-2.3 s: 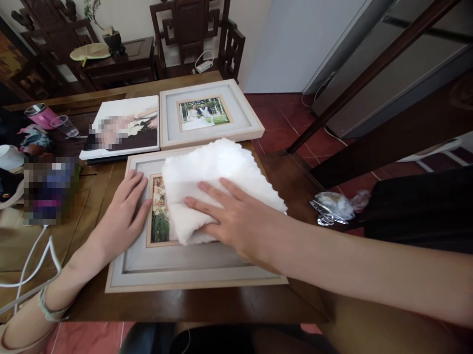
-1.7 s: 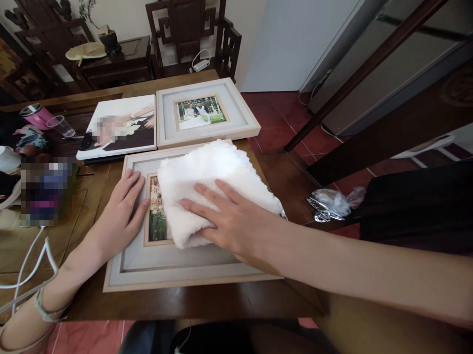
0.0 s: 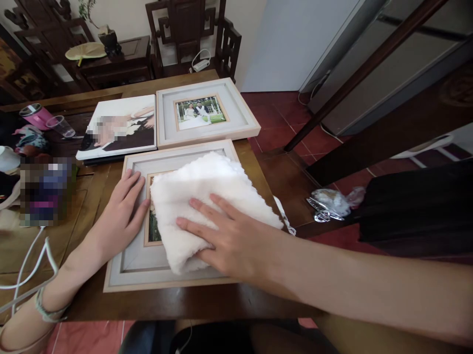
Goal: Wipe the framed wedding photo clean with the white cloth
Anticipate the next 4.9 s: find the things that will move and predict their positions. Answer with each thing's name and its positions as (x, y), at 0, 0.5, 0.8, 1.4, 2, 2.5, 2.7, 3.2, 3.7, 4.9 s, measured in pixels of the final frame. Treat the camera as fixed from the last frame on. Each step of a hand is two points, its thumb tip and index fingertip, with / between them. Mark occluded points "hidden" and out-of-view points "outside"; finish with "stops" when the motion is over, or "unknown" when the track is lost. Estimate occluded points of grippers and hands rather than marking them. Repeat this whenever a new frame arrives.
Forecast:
white fluffy cloth: (208, 208) (205, 207) (205, 210) (213, 214) (219, 177) (216, 127) (227, 166) (217, 204) (223, 176) (204, 224)
right hand: (203, 256)/(197, 251) (220, 254)/(191, 247) (206, 258)/(192, 254) (203, 269)/(186, 257) (213, 219)/(195, 217) (230, 177)/(180, 177) (237, 199)/(206, 192) (218, 245)/(187, 240) (226, 219)/(195, 208) (202, 270)/(176, 263)

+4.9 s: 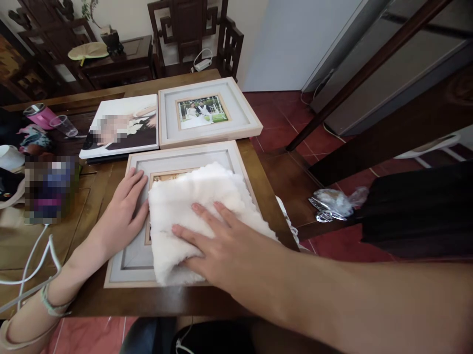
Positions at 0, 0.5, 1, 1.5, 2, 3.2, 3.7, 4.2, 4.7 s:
white fluffy cloth: (205, 222) (201, 176) (196, 199) (195, 198) (199, 232) (206, 162) (208, 257) (197, 174) (195, 207)
left hand: (150, 201)/(151, 176) (152, 200)/(152, 176) (149, 201)/(153, 177) (149, 202)/(153, 177) (148, 203)/(152, 177) (148, 198)/(151, 176) (147, 198)/(153, 176) (138, 191)/(144, 168) (143, 194)/(147, 172)
right hand: (204, 268)/(178, 261) (209, 211)/(181, 207) (204, 239)/(181, 237) (199, 236)/(181, 234) (187, 276)/(180, 268) (218, 200)/(187, 195) (196, 311)/(184, 302) (197, 210)/(174, 205) (199, 245)/(181, 243)

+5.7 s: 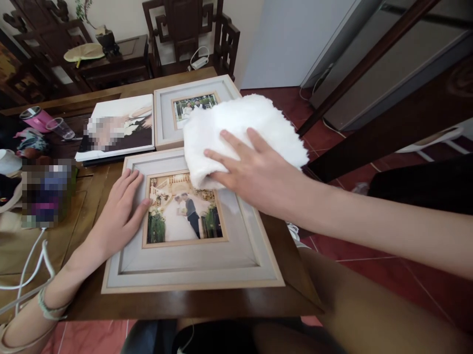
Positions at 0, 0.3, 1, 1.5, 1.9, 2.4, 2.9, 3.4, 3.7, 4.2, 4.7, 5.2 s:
white fluffy cloth: (241, 143) (259, 218) (234, 173) (228, 187) (231, 185) (219, 171) (218, 200) (218, 206) (215, 199) (208, 207) (208, 188) (207, 177)
right hand: (231, 178)/(213, 177) (223, 264)/(218, 255) (226, 216)/(205, 205) (232, 230)/(197, 219) (222, 230)/(200, 218) (227, 209)/(196, 206) (218, 250)/(195, 240) (209, 253)/(198, 246) (213, 242)/(192, 234) (202, 252)/(188, 246) (217, 237)/(186, 229) (219, 210)/(190, 208)

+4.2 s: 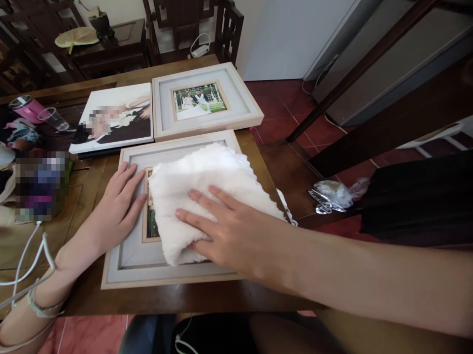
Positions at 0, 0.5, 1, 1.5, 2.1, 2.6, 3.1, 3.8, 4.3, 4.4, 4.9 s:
white fluffy cloth: (209, 202) (209, 182) (208, 169) (206, 252) (213, 178) (213, 157) (210, 209) (214, 176) (213, 181) (206, 204) (213, 156)
right hand: (203, 248)/(188, 241) (218, 232)/(187, 224) (221, 205)/(190, 203) (214, 307)/(188, 299) (221, 227)/(190, 220) (229, 195)/(193, 193) (219, 258)/(193, 248) (227, 221)/(197, 212) (222, 232)/(193, 222) (220, 256)/(191, 242) (222, 192)/(197, 190)

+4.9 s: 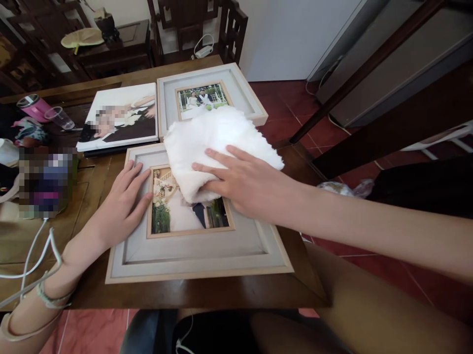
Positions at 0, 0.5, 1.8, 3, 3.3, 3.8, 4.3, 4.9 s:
white fluffy cloth: (218, 154) (212, 191) (217, 200) (212, 173) (212, 231) (228, 158) (213, 189) (208, 227)
right hand: (227, 190)/(201, 188) (226, 229)/(195, 227) (206, 244)/(199, 238) (216, 206)/(197, 207) (201, 274)/(189, 267) (231, 199)/(207, 195) (227, 225)/(193, 222) (218, 270)/(188, 264)

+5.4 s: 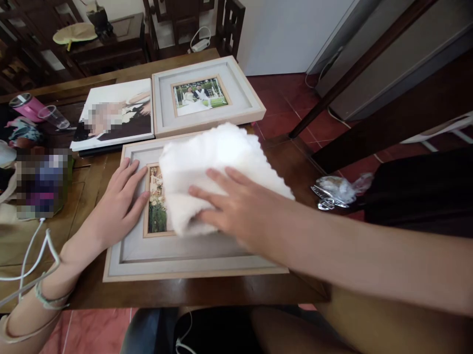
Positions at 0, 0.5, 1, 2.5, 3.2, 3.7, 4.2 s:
white fluffy cloth: (220, 179) (210, 165) (214, 242) (203, 177) (201, 163) (197, 199) (195, 198)
right hand: (220, 226)/(196, 219) (224, 198)/(191, 198) (211, 301)/(193, 282) (216, 216)/(187, 212) (216, 196)/(188, 198) (220, 250)/(186, 239) (215, 236)/(187, 235)

